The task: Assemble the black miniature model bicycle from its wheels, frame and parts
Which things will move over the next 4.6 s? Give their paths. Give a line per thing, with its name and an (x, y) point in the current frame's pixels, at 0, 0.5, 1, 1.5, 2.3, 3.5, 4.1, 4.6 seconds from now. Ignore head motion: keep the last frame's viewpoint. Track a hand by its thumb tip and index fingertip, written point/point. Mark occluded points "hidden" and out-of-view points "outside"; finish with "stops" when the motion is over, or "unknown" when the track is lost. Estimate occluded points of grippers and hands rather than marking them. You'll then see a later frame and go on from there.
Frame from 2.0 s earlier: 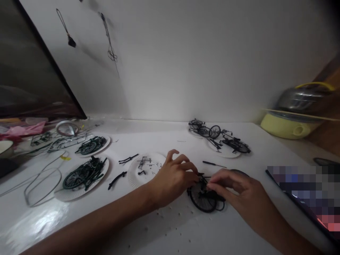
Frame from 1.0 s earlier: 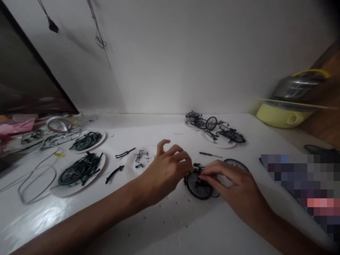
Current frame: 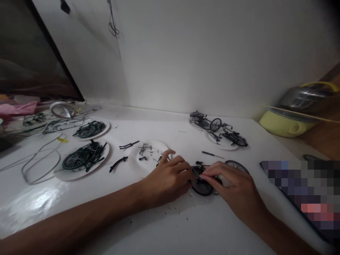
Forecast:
left hand: (193, 181)/(194, 181) (194, 186)/(195, 184) (194, 183)/(194, 184) (194, 184)/(193, 185) (195, 188)/(196, 184) (197, 181)/(198, 177) (197, 179)/(197, 178) (200, 182)/(194, 180)
right hand: (205, 173)/(206, 179) (203, 175)/(206, 179) (202, 175)/(207, 181) (205, 178)/(204, 182) (214, 180)/(209, 169) (209, 187)/(209, 194) (206, 183)/(202, 184) (202, 185)/(199, 187)

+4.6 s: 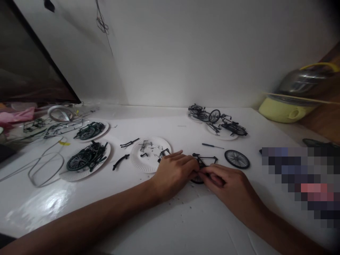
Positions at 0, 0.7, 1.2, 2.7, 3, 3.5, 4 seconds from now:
partly assembled black model bicycle: (201, 165) (202, 169) (200, 172) (199, 169) (198, 170) (199, 170) (199, 173)
left hand: (201, 172)/(196, 171) (198, 171)/(197, 174) (195, 172)/(197, 174) (196, 174)/(195, 176) (195, 173)/(197, 172) (196, 173)/(196, 172) (190, 172)/(189, 176)
right hand: (204, 175)/(201, 178) (207, 169)/(201, 165) (206, 175)/(200, 175) (204, 175)/(202, 173) (205, 177)/(198, 176) (206, 172)/(201, 170) (201, 167)/(197, 167)

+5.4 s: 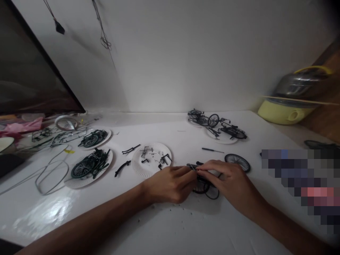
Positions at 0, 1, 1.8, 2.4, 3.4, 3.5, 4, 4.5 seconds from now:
left hand: (194, 181)/(192, 182) (200, 185)/(200, 185) (195, 179)/(198, 178) (198, 181)/(200, 183) (196, 184)/(195, 186) (195, 184)/(194, 186) (193, 184)/(195, 187) (192, 183)/(193, 187)
right hand: (200, 170)/(197, 172) (203, 167)/(200, 169) (203, 174)/(195, 160) (204, 168)/(197, 168) (204, 176)/(204, 178) (203, 176)/(203, 178) (204, 179)/(200, 172) (215, 198)/(211, 190)

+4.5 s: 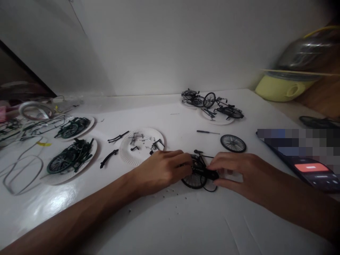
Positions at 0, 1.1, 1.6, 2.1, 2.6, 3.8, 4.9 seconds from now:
partly assembled black model bicycle: (199, 170) (198, 166) (202, 168) (197, 170) (193, 173) (192, 174) (193, 168)
left hand: (187, 169)/(188, 172) (211, 202)/(208, 201) (198, 185)/(190, 188) (189, 174)/(188, 173) (187, 172)/(187, 167) (187, 173)/(187, 165) (191, 171)/(186, 166)
right hand: (211, 181)/(206, 173) (216, 179)/(217, 181) (215, 178)/(216, 180) (199, 172)/(194, 159) (197, 168)/(188, 167) (196, 164)/(195, 159) (197, 172)/(197, 176)

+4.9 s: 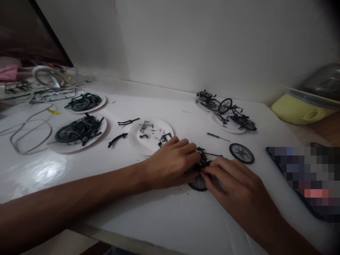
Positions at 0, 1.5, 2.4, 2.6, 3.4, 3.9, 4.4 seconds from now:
partly assembled black model bicycle: (201, 167) (203, 168) (206, 170) (208, 172) (207, 172) (203, 164) (204, 163)
left hand: (200, 170)/(194, 164) (201, 159)/(200, 158) (204, 162)/(206, 159) (206, 162)/(207, 160) (206, 164)/(206, 164) (198, 155)/(199, 154) (198, 154)/(201, 152)
right hand: (205, 172)/(205, 176) (213, 168)/(209, 168) (215, 162)/(212, 153) (216, 163)/(212, 159) (214, 159)/(207, 148) (222, 170)/(216, 152) (219, 166)/(214, 153)

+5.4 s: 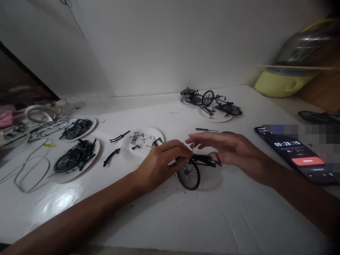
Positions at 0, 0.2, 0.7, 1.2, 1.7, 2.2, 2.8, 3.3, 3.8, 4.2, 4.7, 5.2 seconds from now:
partly assembled black model bicycle: (195, 165) (196, 167) (198, 169) (198, 170) (199, 170) (199, 170) (202, 172) (202, 170) stops
left hand: (189, 159)/(194, 158) (189, 159)/(194, 158) (190, 163)/(196, 160) (189, 164)/(196, 162) (190, 164)/(197, 161) (190, 163)/(198, 160) (192, 165)/(200, 162) (193, 162)/(201, 157) stops
right hand: (213, 154)/(192, 138) (216, 159)/(191, 141) (195, 148)/(198, 153) (193, 149)/(197, 153) (194, 150)/(198, 151) (195, 148)/(193, 150) (194, 150)/(204, 154) (196, 146)/(199, 151) (198, 145)/(194, 149) (198, 146)/(194, 149) (197, 148)/(198, 152) (198, 148)/(198, 147)

